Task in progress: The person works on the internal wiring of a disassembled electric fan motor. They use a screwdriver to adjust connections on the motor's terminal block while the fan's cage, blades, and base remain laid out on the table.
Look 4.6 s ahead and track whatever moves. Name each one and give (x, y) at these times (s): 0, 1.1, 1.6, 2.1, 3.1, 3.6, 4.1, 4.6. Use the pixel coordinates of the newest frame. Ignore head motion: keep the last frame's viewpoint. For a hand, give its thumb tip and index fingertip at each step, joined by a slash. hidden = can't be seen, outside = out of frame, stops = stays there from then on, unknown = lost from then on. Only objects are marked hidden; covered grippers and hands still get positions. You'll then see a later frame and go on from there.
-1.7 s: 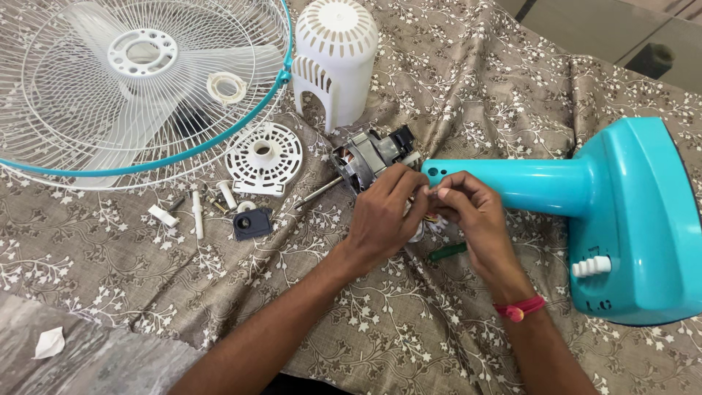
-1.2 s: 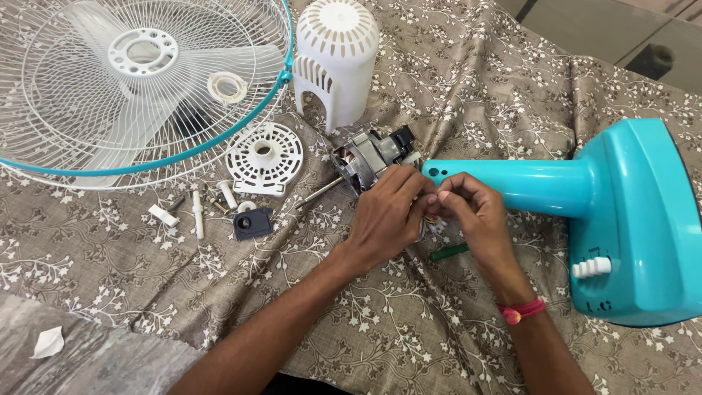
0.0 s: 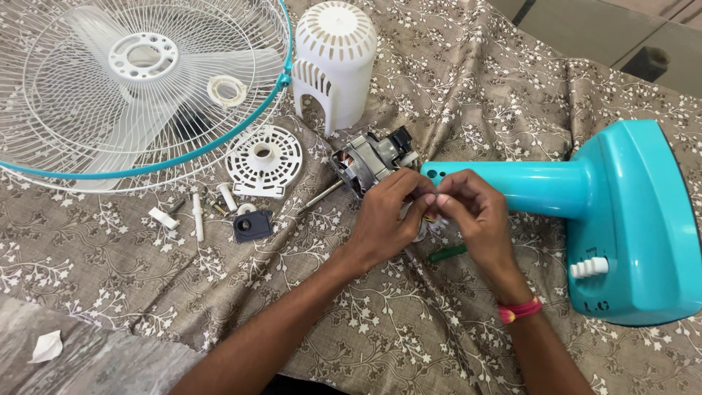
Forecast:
left hand: (431, 198)/(429, 190) (431, 204)/(430, 198) (413, 203)/(426, 198) (420, 195)/(424, 191) (422, 202)/(430, 197) (431, 201)/(434, 195) (431, 203)/(431, 196) (438, 210)/(433, 203)
right hand: (440, 198)/(441, 191) (444, 200)/(447, 195) (441, 203)/(435, 207) (476, 192)/(468, 198) (454, 213)/(453, 196) (446, 209)/(449, 198) (449, 207)/(449, 199) (449, 204)/(448, 206)

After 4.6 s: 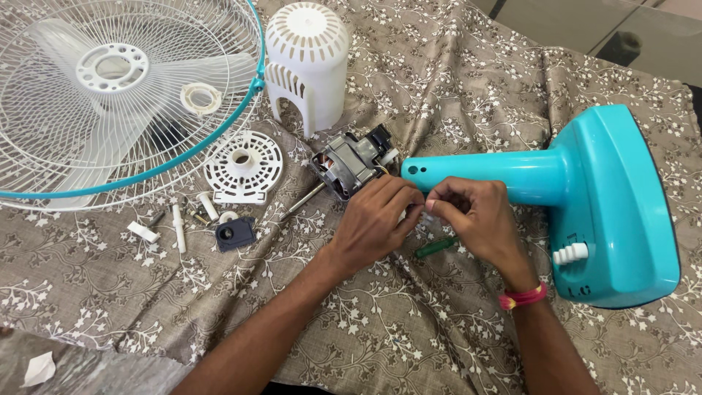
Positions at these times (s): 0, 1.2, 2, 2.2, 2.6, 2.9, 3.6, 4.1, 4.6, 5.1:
left hand: (421, 209)/(415, 202) (403, 202)/(410, 193) (418, 211)/(416, 201) (419, 209)/(415, 204) (415, 204)/(412, 198) (413, 205)/(411, 196) (420, 208)/(416, 204) (400, 206)/(412, 199) (418, 208)/(414, 203) (419, 209)/(416, 205)
right hand: (432, 202)/(431, 204) (428, 215)/(429, 193) (431, 199)/(432, 200) (429, 197)/(427, 216) (436, 191)/(438, 196) (429, 202)/(429, 192) (428, 195)/(430, 219) (431, 217)/(430, 195) (426, 205)/(434, 200) (425, 195)/(429, 218)

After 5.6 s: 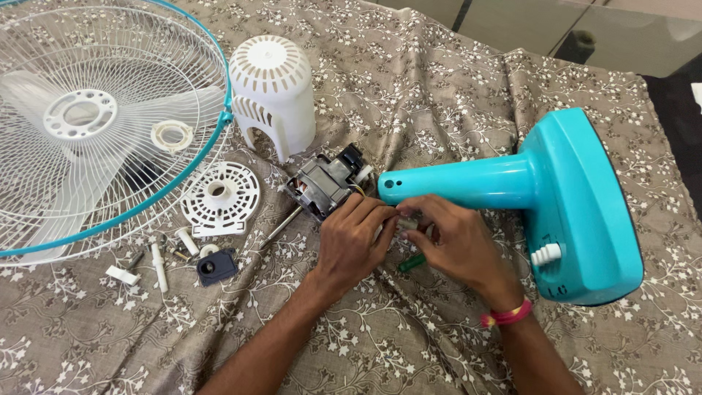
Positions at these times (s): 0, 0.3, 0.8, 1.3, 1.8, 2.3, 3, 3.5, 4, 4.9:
right hand: (404, 230)/(404, 208) (409, 217)/(409, 210) (413, 208)/(414, 232) (407, 218)/(411, 209) (413, 211)/(413, 217) (403, 220)/(409, 210) (422, 204)/(421, 228) (414, 222)/(413, 212) stops

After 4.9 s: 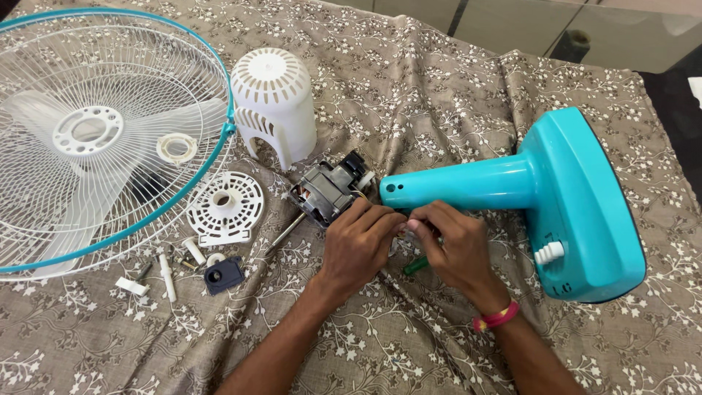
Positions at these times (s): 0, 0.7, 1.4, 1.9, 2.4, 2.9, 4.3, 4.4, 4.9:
wire bundle with white terminal block: (401, 233) (409, 232) (392, 245) (391, 241) (391, 241) (388, 241) (380, 260) (379, 261) (376, 264)
left hand: (398, 227)/(399, 220) (388, 235)/(403, 228) (390, 227)/(405, 232) (385, 228)/(392, 223) (380, 232)/(392, 229) (391, 258)/(386, 224) (388, 228)/(383, 217) (391, 229)/(385, 218) (382, 223)/(387, 202)
right hand: (412, 223)/(415, 220) (421, 210)/(419, 217) (408, 241)/(412, 240) (402, 245)/(404, 235) (399, 234)/(400, 226) (400, 228)/(400, 224) (406, 241)/(407, 234) (406, 243)/(405, 236) (398, 247)/(400, 239)

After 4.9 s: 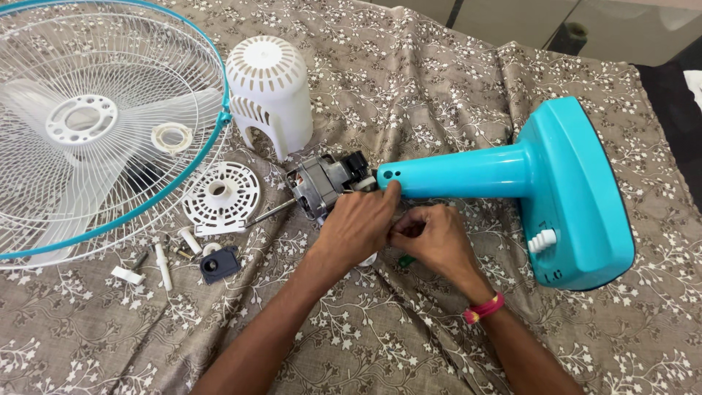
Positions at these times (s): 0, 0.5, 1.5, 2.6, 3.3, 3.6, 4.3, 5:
green-handled screwdriver: (406, 261) (406, 261) (406, 261) (406, 261) (409, 231) (413, 198) (401, 206) (395, 205)
wire bundle with white terminal block: (373, 255) (374, 250) (379, 249) (384, 241) (379, 247) stops
left hand: (379, 214)/(384, 193) (379, 219)/(394, 219) (370, 229)/(385, 219) (374, 234)/(377, 220) (365, 225)/(377, 218) (371, 227)/(378, 219) stops
right hand: (395, 238)/(397, 230) (398, 232)/(401, 225) (398, 230)/(402, 224) (399, 236)/(400, 230) (412, 237)/(405, 225) (413, 197)/(413, 176) (404, 204)/(396, 184) (397, 206)/(388, 188)

